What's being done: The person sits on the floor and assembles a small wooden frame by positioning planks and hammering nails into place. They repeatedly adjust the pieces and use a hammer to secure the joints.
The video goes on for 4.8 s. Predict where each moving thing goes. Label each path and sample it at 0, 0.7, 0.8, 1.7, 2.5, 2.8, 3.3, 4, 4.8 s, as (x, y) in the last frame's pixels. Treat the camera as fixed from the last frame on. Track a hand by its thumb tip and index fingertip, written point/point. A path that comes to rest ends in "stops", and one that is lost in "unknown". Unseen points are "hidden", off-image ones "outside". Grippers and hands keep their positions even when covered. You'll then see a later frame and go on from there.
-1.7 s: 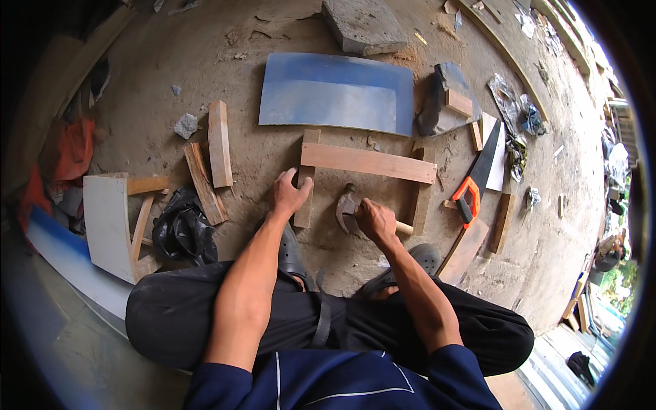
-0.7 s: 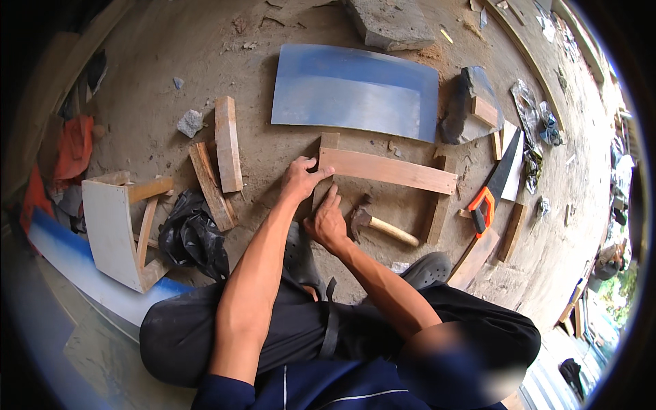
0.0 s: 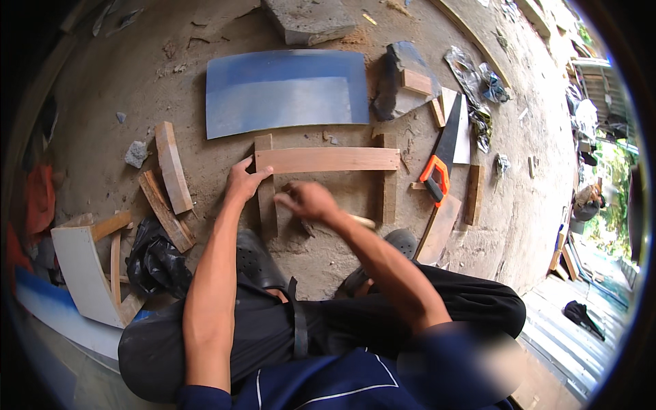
claw hammer with wooden handle: (354, 219) (354, 219) (354, 219) (354, 219) (354, 219) (354, 219) (354, 219) (335, 218) (322, 209)
small metal nail: hidden hidden (405, 134) (335, 122) (296, 143) (274, 155) (262, 162) stops
left hand: (271, 168)/(258, 160) (247, 155)/(244, 153) (242, 156)/(240, 155) (249, 175)/(250, 173) (270, 186)/(260, 168) (261, 171)/(256, 162) (266, 164)/(263, 160) (257, 164)/(255, 159) (255, 164)/(254, 161)
right hand: (279, 201)/(292, 184) (408, 139)/(406, 131) (407, 137)/(405, 130) (342, 125)/(337, 120) (298, 168)/(295, 140) (280, 156)/(276, 152) (269, 160)/(266, 155) (311, 195)/(313, 194) (316, 214)/(321, 199)

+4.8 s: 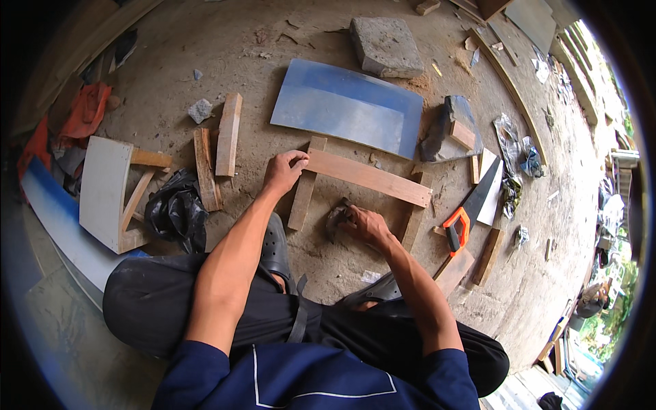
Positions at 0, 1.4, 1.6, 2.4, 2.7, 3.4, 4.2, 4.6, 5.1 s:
claw hammer with wooden handle: (351, 221) (333, 194) (335, 173) (327, 177) (329, 176) (324, 173) (327, 176) stops
left hand: (306, 161)/(305, 158) (310, 163)/(309, 161) (311, 163)/(310, 161) (312, 167)/(311, 162) (311, 168)/(308, 157) (314, 188)/(303, 179) stops
right hand: (343, 226)/(351, 214) (329, 201)/(332, 184) (322, 169)/(327, 160) (318, 171)/(320, 158) (318, 172)/(320, 161) (317, 172)/(321, 161) (324, 179)/(324, 170) stops

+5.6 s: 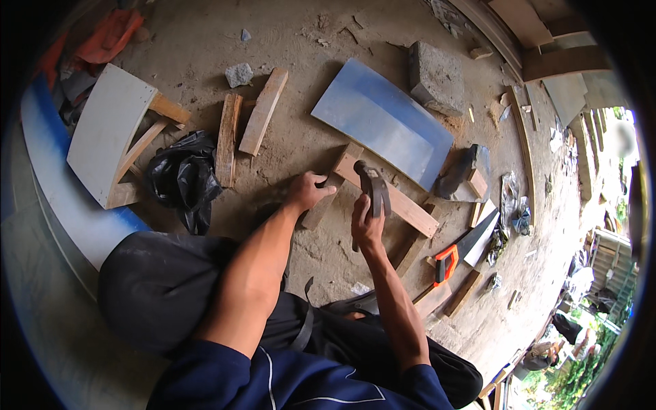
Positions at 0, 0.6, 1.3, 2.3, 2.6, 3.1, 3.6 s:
claw hammer with wooden handle: (369, 195) (357, 188) (357, 187) (352, 186) (362, 203) (379, 245) (381, 244)
left hand: (335, 191)/(323, 178) (336, 191)/(323, 180) (336, 191)/(324, 179) (328, 186)/(319, 170) (339, 188)/(333, 153) (331, 178)/(322, 146) (332, 177)/(325, 148)
right hand: (361, 190)/(362, 174) (348, 185)/(350, 181) (350, 181)/(351, 181) (344, 188)/(352, 185) (361, 206)/(368, 202) (371, 241)/(379, 237) (425, 224)/(434, 226)

